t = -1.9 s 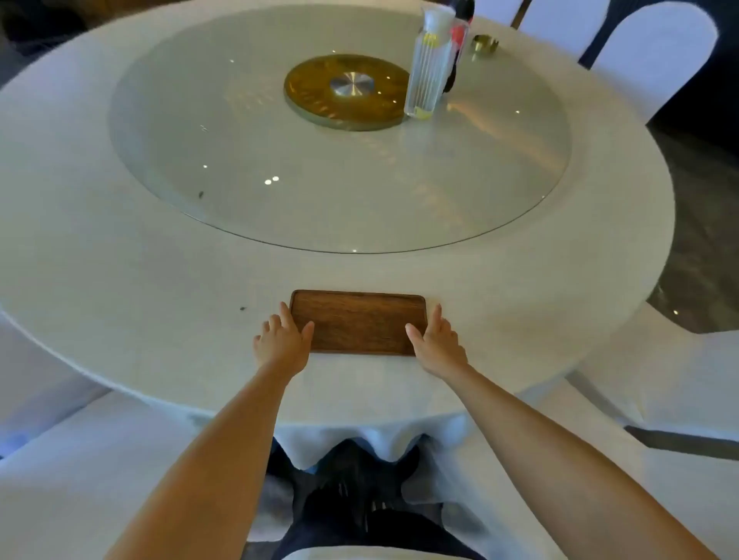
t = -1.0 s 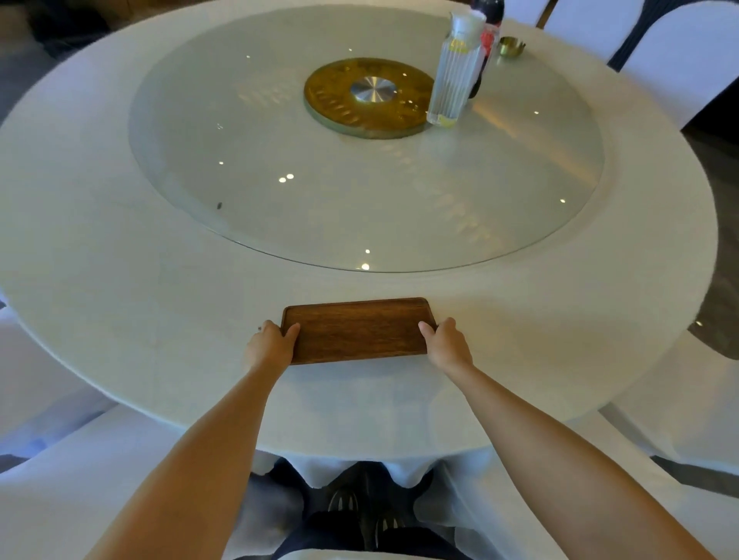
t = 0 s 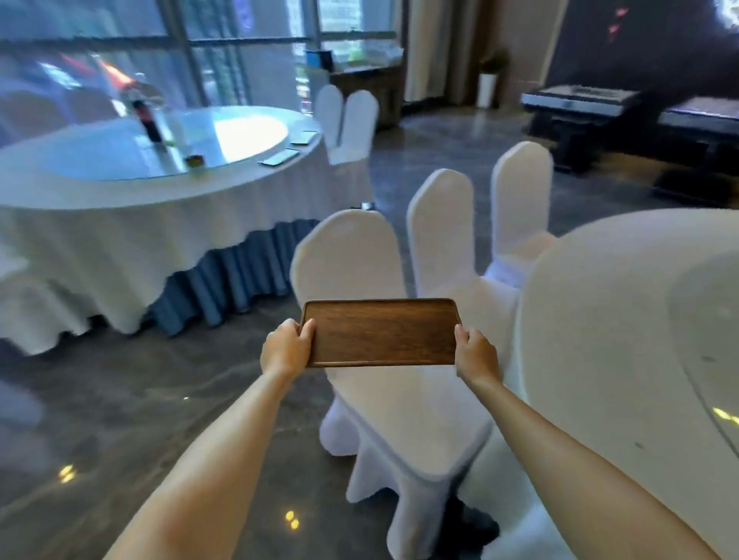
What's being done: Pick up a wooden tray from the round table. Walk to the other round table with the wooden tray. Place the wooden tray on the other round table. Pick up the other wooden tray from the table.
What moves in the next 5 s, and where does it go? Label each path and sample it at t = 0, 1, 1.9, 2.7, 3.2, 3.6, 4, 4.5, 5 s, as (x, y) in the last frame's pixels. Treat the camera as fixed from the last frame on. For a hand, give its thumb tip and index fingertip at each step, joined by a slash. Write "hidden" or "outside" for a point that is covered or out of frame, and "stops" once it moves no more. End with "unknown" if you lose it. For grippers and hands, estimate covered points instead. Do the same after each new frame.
dark wooden tray: (381, 333) (165, 230) (260, 153) (270, 139) (277, 150) stops
left hand: (308, 318)/(300, 339) (109, 230)/(110, 246) (231, 151)/(233, 162) (247, 142)/(247, 153) (258, 156)/(260, 166) (260, 162)/(261, 170) (260, 162)/(261, 171) (259, 141)/(256, 149) (286, 140)/(286, 148)
right hand: (460, 324)/(453, 346) (218, 218)/(218, 233) (289, 148)/(288, 155) (290, 131)/(292, 140) (289, 141)/(293, 149) (290, 147)/(295, 153) (291, 147)/(295, 152) (292, 131)/(297, 137) (304, 124)/(307, 129)

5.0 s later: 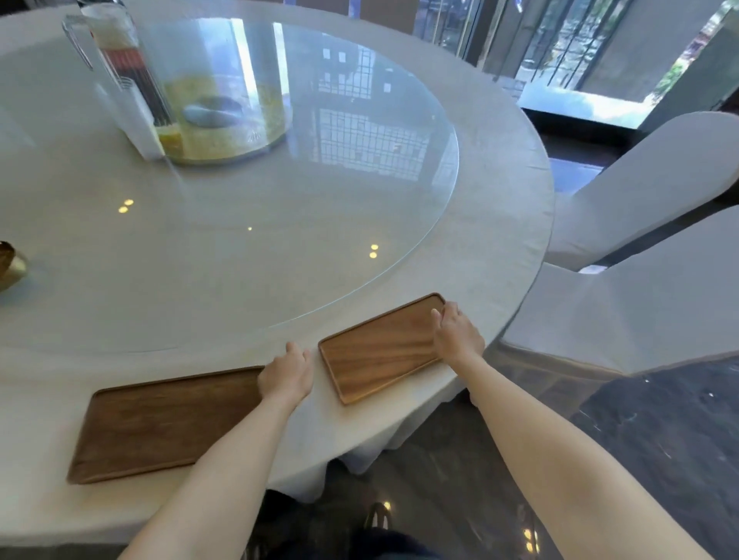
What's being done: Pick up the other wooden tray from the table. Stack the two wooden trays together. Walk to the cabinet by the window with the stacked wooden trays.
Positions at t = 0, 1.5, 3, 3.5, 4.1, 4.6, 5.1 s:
dark wooden tray: (176, 423) (176, 423) (176, 423) (177, 428) (301, 372) (614, 373) outside
brown wooden tray: hidden hidden hidden hidden (306, 373) (600, 372) outside
lighter wooden tray with diagonal grain: (387, 348) (214, 364) (208, 410) (208, 408) (321, 355) (596, 352) outside
left hand: (302, 347)/(291, 358) (91, 357)/(91, 374) (111, 408)/(93, 416) (130, 412)/(102, 435) (262, 334)/(232, 340) (568, 317)/(514, 322) outside
right hand: (438, 307)/(445, 316) (286, 335)/(302, 351) (264, 387)/(276, 410) (252, 394)/(264, 421) (375, 366)/(393, 382) (712, 395)/(702, 417) outside

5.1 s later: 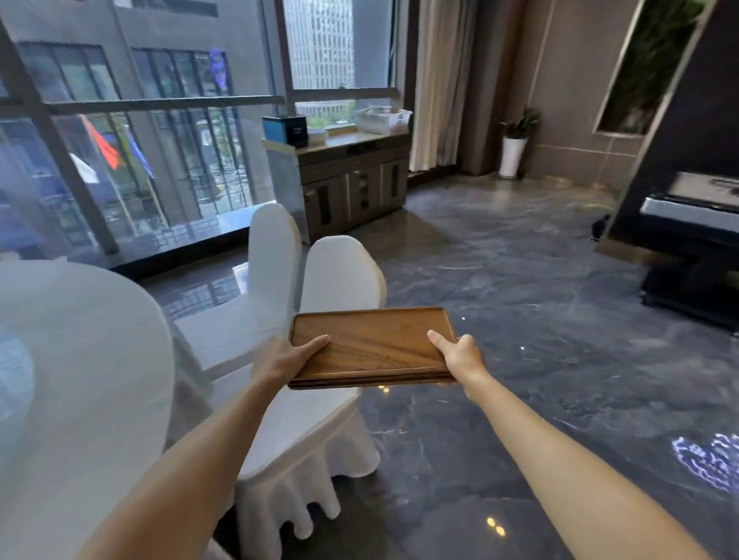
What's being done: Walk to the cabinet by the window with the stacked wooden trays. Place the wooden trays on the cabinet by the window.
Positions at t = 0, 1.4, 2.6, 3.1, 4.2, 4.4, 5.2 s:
dark wooden tray: (372, 351) (444, 176) (404, 142) (389, 141) (350, 130) (346, 131) (336, 135)
brown wooden tray: (372, 356) (443, 179) (403, 144) (389, 142) (350, 131) (346, 132) (336, 136)
lighter wooden tray with diagonal grain: (372, 343) (443, 174) (403, 142) (388, 140) (349, 130) (345, 131) (335, 135)
left hand: (327, 333)/(303, 361) (427, 169)/(417, 183) (394, 138)/(388, 146) (380, 138)/(376, 144) (344, 128)/(340, 135) (339, 130)/(337, 135) (329, 134)/(325, 139)
right hand: (430, 328)/(445, 343) (465, 165)/(470, 175) (414, 137)/(418, 144) (398, 137)/(400, 142) (355, 126)/(357, 130) (350, 128)/(353, 130) (342, 132)/(344, 136)

